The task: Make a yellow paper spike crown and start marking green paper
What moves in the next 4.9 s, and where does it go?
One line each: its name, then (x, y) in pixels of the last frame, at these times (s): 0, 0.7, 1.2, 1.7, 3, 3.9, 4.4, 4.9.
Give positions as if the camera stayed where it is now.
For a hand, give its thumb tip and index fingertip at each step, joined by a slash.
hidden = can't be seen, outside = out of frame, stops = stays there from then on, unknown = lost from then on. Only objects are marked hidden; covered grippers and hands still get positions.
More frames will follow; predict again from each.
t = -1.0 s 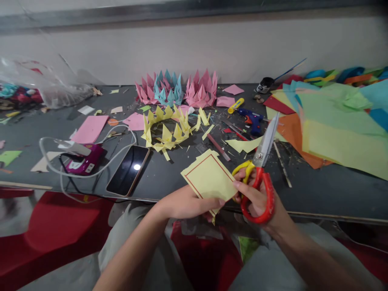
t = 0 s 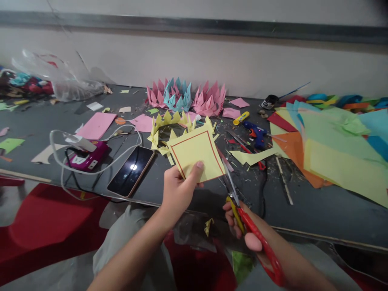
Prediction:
yellow paper with red square outline: (197, 154) (199, 156) (197, 157) (199, 157) (207, 164) (213, 171) (215, 172) (217, 174)
left hand: (201, 164)/(200, 180) (202, 165)/(201, 183) (201, 164)/(201, 184) (206, 165)/(204, 184) (212, 174)/(205, 196) (217, 179)/(209, 193) (219, 180)/(209, 197) (221, 182)/(208, 200)

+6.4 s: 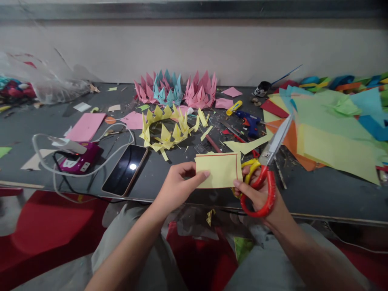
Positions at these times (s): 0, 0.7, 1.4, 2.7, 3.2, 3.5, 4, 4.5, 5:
red and yellow handled scissors: (263, 167) (240, 188) (236, 195) hidden (235, 191) (235, 189) (234, 191) (237, 189) (239, 188)
yellow paper with red square outline: (218, 170) (189, 147) (196, 151) (195, 152) (194, 152) (193, 152) (193, 152) (204, 161) (206, 162)
left hand: (210, 174)/(210, 175) (191, 160)/(194, 180) (199, 166)/(200, 185) (198, 166)/(199, 185) (198, 166)/(199, 185) (197, 166)/(197, 185) (197, 166)/(198, 185) (204, 173)/(203, 191) (207, 176)/(206, 192)
right hand: (233, 178)/(244, 174) (245, 196)/(223, 192) (228, 215)/(219, 188) unknown

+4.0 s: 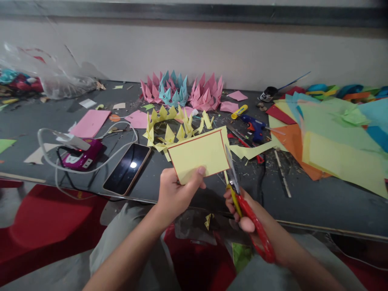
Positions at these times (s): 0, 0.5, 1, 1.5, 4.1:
red and yellow handled scissors: (238, 197) (241, 195) (244, 194) (245, 191) (225, 211)
yellow paper with red square outline: (199, 155) (209, 165) (212, 166) (210, 166) (189, 164)
left hand: (202, 169)/(202, 189) (209, 177)/(206, 196) (212, 180)/(210, 197) (212, 178)/(209, 196) (182, 157)/(182, 156)
right hand: (231, 206)/(225, 199) (238, 210)/(225, 194) (236, 196)/(227, 194) (239, 195)/(233, 196) (222, 206)/(211, 216)

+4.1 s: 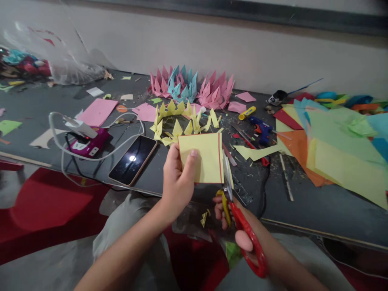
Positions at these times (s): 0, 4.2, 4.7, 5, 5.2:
red and yellow handled scissors: (232, 206) hidden hidden hidden (240, 190)
left hand: (194, 149)/(193, 149) (211, 165)/(203, 182) (213, 169)/(205, 186) stops

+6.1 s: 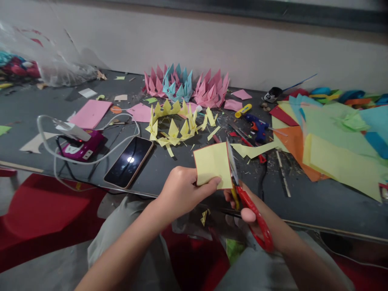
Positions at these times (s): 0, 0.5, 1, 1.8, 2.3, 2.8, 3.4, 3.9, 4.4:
red and yellow handled scissors: (239, 190) (239, 189) (240, 188) (258, 171) (263, 174) stops
yellow paper with red square outline: (213, 165) (215, 166) (215, 165) (199, 157) (179, 158) stops
long yellow paper offcut strips: hidden hidden hidden (227, 166) (227, 166) (226, 164) (222, 155) (227, 156) (212, 213)
left hand: (216, 180)/(199, 195) (219, 181)/(202, 196) (220, 180)/(208, 195) (205, 172)/(195, 182) (181, 165)/(175, 150) (206, 157)/(207, 158) (207, 153)/(204, 156) (204, 159)/(205, 164) unknown
right hand: (240, 196)/(228, 199) (239, 195)/(228, 200) (238, 197)/(226, 195) (249, 178)/(247, 175) (264, 183)/(271, 174) (221, 166)/(227, 161) (228, 159)/(225, 161) (236, 162)/(230, 164) (221, 229)/(210, 229)

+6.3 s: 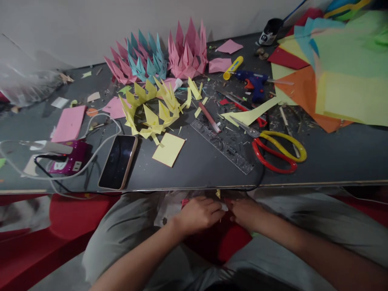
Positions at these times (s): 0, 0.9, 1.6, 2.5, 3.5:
yellow paper with red square outline: (169, 150) (167, 147) (195, 168) (182, 163) (203, 173)
left hand: (217, 213)/(218, 213) (170, 158)/(170, 153) (190, 185)/(192, 184) (180, 178)/(183, 176) (201, 187)/(197, 172)
right hand: (233, 218)/(226, 209) (210, 216)/(204, 209) (188, 143)/(186, 142) (197, 213)/(201, 211) (208, 178)/(217, 174)

